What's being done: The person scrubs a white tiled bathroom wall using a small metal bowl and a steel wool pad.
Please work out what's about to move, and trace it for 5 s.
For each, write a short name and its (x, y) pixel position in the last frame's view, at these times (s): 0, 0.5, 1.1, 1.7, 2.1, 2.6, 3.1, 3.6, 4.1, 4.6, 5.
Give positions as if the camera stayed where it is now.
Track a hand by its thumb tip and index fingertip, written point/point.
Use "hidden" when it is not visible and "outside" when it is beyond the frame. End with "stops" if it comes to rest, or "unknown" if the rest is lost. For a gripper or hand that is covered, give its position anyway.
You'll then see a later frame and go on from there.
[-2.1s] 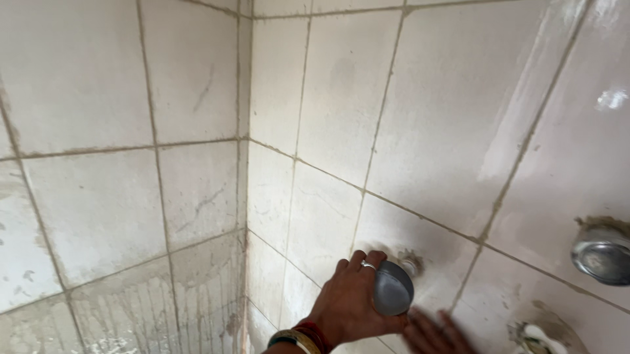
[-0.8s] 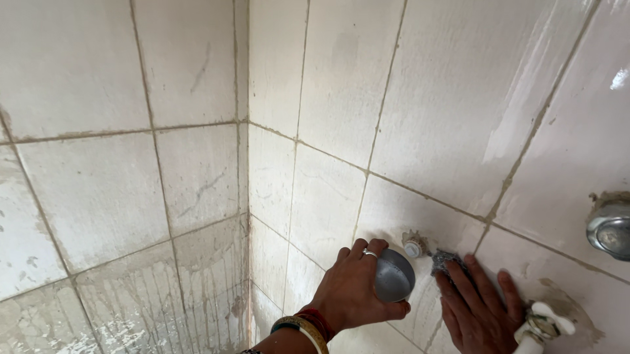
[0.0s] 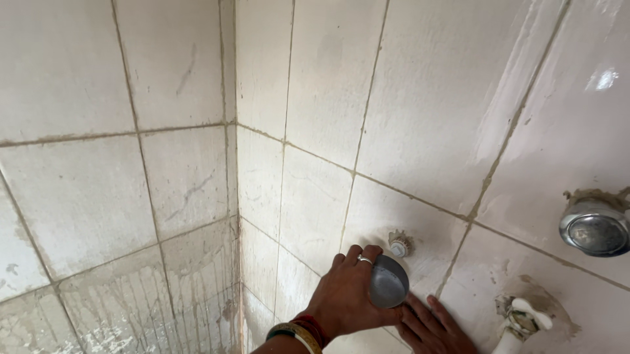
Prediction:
small metal bowl: (387, 282) (396, 278) (398, 277) (395, 274) (397, 273) (394, 275) (395, 275) (394, 274) (390, 276) (383, 276) (376, 278)
steel wool pad: hidden hidden hidden hidden (428, 258) (427, 254) (426, 253) hidden hidden hidden (416, 269)
left hand: (397, 319)/(373, 252) (408, 314)/(384, 247) (408, 313)/(386, 247) (407, 311)/(384, 246) (407, 311)/(385, 246) (406, 311)/(384, 246) (406, 311)/(384, 244) (404, 311)/(381, 245) (400, 313)/(378, 248) (395, 313)/(373, 248) (388, 314)/(366, 249)
right hand: (410, 326)/(404, 304) (422, 313)/(414, 284) (407, 322)/(402, 298) (411, 322)/(404, 295) (421, 300)/(422, 273) (425, 301)/(419, 271) (424, 301)/(419, 270) (411, 313)/(405, 289) (411, 321)/(403, 299) (402, 337)/(395, 311) (420, 312)/(408, 278)

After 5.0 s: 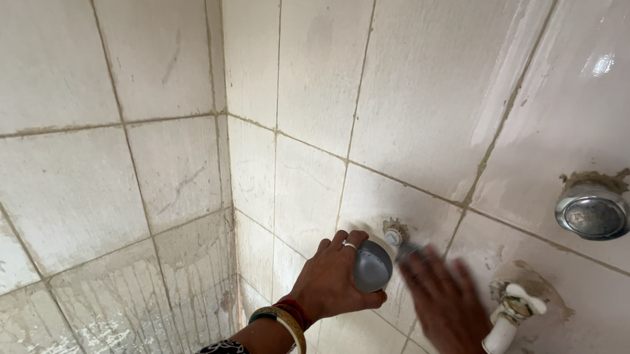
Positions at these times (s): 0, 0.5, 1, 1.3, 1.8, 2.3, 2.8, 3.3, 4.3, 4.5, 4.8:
small metal bowl: (370, 266) (366, 273) (367, 274) (370, 274) (373, 276) (370, 274) (369, 275) (370, 275) (373, 280) stops
steel wool pad: (411, 257) (419, 268) (422, 263) (393, 312) (398, 304) (403, 285) (416, 264) (420, 262) (423, 245) (402, 270) (409, 257)
left hand: (382, 303)/(360, 237) (376, 311)/(356, 244) (377, 312)/(359, 247) (379, 312)/(361, 246) (383, 314)/(363, 245) (381, 311)/(361, 245) (380, 313)/(360, 247) (380, 312)/(361, 246) (385, 317)/(365, 252) (381, 318)/(367, 254) (379, 318)/(365, 254)
right hand: (415, 299)/(402, 266) (419, 303)/(415, 287) (425, 301)/(421, 287) (403, 337)/(403, 325) (403, 332)/(401, 321) (413, 317)/(404, 295) (421, 303)/(408, 279) (420, 299)/(412, 279) (419, 290)/(408, 257) (416, 308)/(398, 276) (421, 303)/(401, 269)

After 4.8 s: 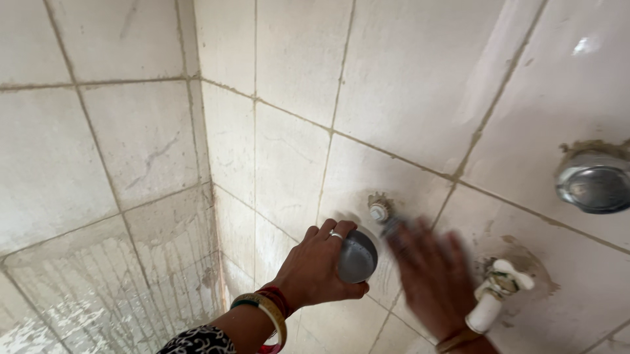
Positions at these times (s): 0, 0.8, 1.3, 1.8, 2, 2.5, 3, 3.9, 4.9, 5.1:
small metal bowl: (355, 257) (352, 258) (356, 254) (361, 168) (391, 98) outside outside outside outside outside
steel wool pad: (396, 231) (382, 261) (360, 233) (362, 158) (392, 75) outside outside outside outside outside
left hand: (363, 293)/(350, 228) (361, 297)/(345, 227) (366, 292)/(355, 231) (386, 208)/(366, 154) (409, 118)/(376, 69) outside outside outside outside outside
right hand: (406, 277)/(386, 243) (397, 293)/(375, 261) (370, 254)/(364, 231) (359, 179)/(377, 193) (394, 41)/(387, 53) outside outside outside outside outside

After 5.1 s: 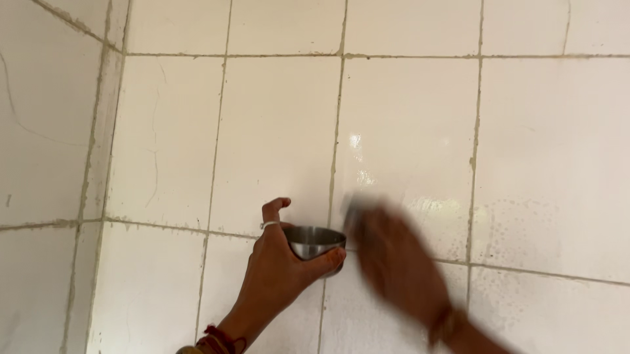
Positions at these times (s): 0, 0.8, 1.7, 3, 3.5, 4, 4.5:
small metal bowl: (315, 251) (299, 300) (284, 322) (211, 325) (201, 313) (243, 270) (257, 234)
steel wool pad: (358, 214) (339, 275) (276, 302) (317, 179) (233, 277) (390, 100) (335, 260)
left hand: (344, 249)/(288, 200) (332, 307)/(274, 249) (318, 336)/(268, 272) (238, 329)/(187, 278) (230, 314)/(171, 269) (270, 270)/(216, 228) (283, 223)/(225, 194)
right hand: (368, 256)/(356, 227) (355, 306)/(340, 281) (269, 314)/(280, 324) (324, 216)/(303, 185) (247, 309)/(232, 280) (386, 140)/(377, 109) (343, 292)/(329, 262)

